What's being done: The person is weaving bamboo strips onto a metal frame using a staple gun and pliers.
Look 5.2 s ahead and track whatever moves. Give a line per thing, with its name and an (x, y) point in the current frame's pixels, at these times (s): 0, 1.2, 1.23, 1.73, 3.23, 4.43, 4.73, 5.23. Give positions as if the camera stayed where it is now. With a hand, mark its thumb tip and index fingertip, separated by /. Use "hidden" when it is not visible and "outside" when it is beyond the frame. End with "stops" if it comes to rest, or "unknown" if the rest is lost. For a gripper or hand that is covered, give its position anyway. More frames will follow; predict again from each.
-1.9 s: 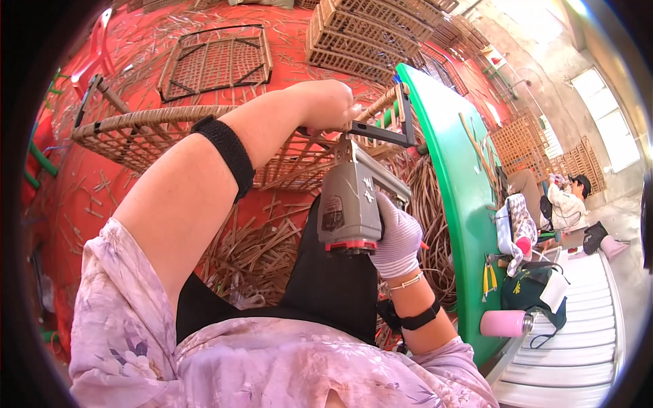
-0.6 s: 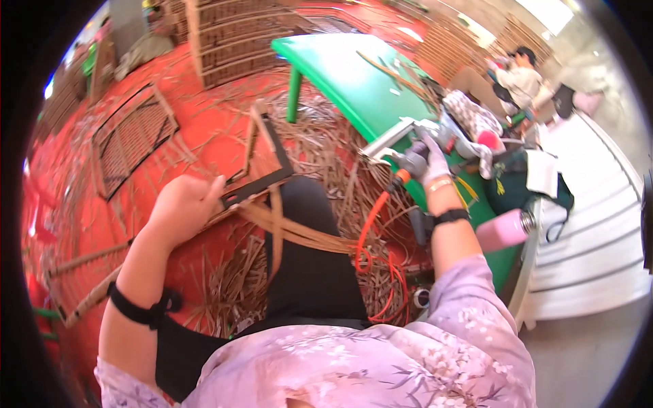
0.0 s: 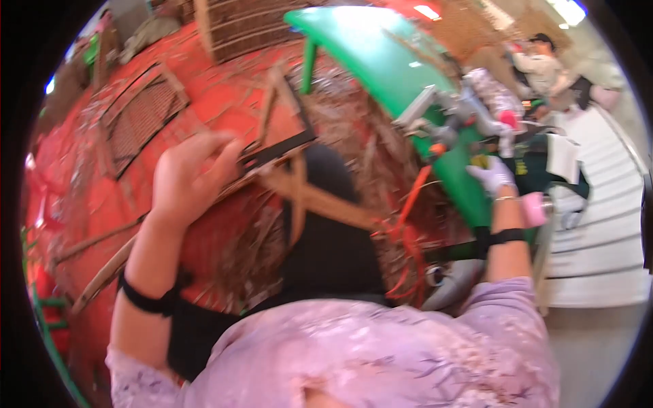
yellow-handled pliers: (480, 163) (348, 147) (334, 148) (292, 150) (292, 151) (477, 173) stops
metal frame with woven bamboo strips: (199, 204) (177, 209) (175, 209) (173, 208) (172, 215) (176, 214) (164, 221) (176, 221)
left hand: (237, 145)/(233, 144) (221, 128)/(243, 142) (222, 127)/(243, 142) (208, 108)/(234, 132) (219, 110)/(238, 130) (235, 155)/(239, 160) (242, 158)/(247, 156) (238, 152)/(242, 153)
right hand: (473, 168)/(487, 162) (375, 151)/(390, 121) (359, 153)/(372, 120) (322, 150)/(331, 115) (319, 148)/(324, 124) (490, 168)/(518, 161) (545, 197)/(571, 213) (507, 198)/(531, 203)

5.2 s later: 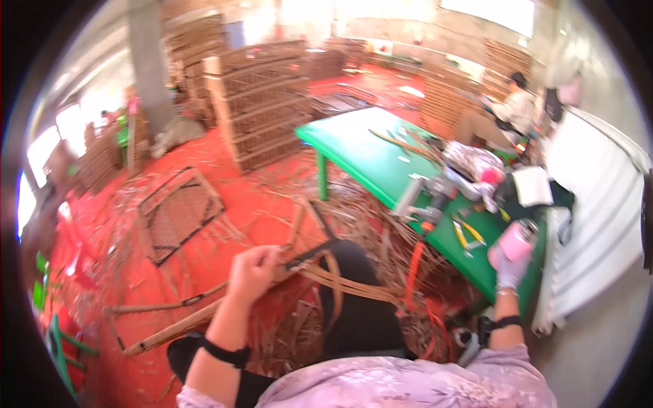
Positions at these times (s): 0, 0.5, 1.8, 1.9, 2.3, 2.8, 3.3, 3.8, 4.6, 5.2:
pink thermos bottle: (514, 243) (474, 218) (499, 258) (506, 257) (539, 250) (567, 260) (601, 274) hidden (518, 279) (518, 237)
right hand: (498, 245)/(522, 240) (462, 212)/(471, 177) (475, 127)/(460, 82) (479, 125)/(466, 79) (502, 113)/(489, 55) (519, 116)/(515, 43) (547, 129)/(554, 40) unknown

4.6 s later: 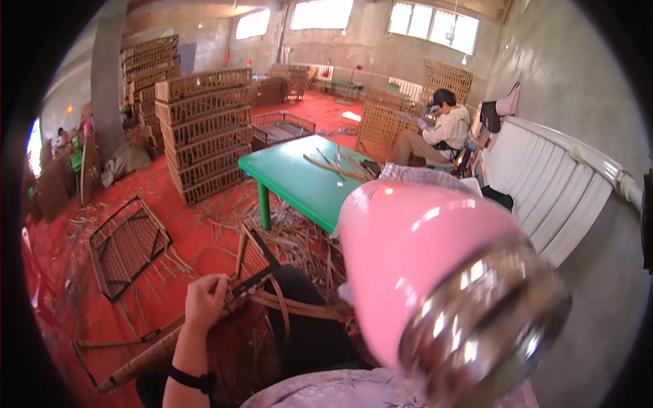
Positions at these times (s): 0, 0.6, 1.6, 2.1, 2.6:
pink thermos bottle: (439, 280) (452, 241) (461, 252) (421, 268) (421, 268)
left hand: (217, 280)/(219, 284) (215, 285)/(217, 288) (212, 284)/(214, 285) (214, 292)/(211, 290) (213, 323)/(200, 318)
right hand: (366, 343)/(402, 303) (438, 242)/(468, 241) (447, 259)/(469, 262) (329, 275)/(330, 267) (254, 293)/(248, 279)

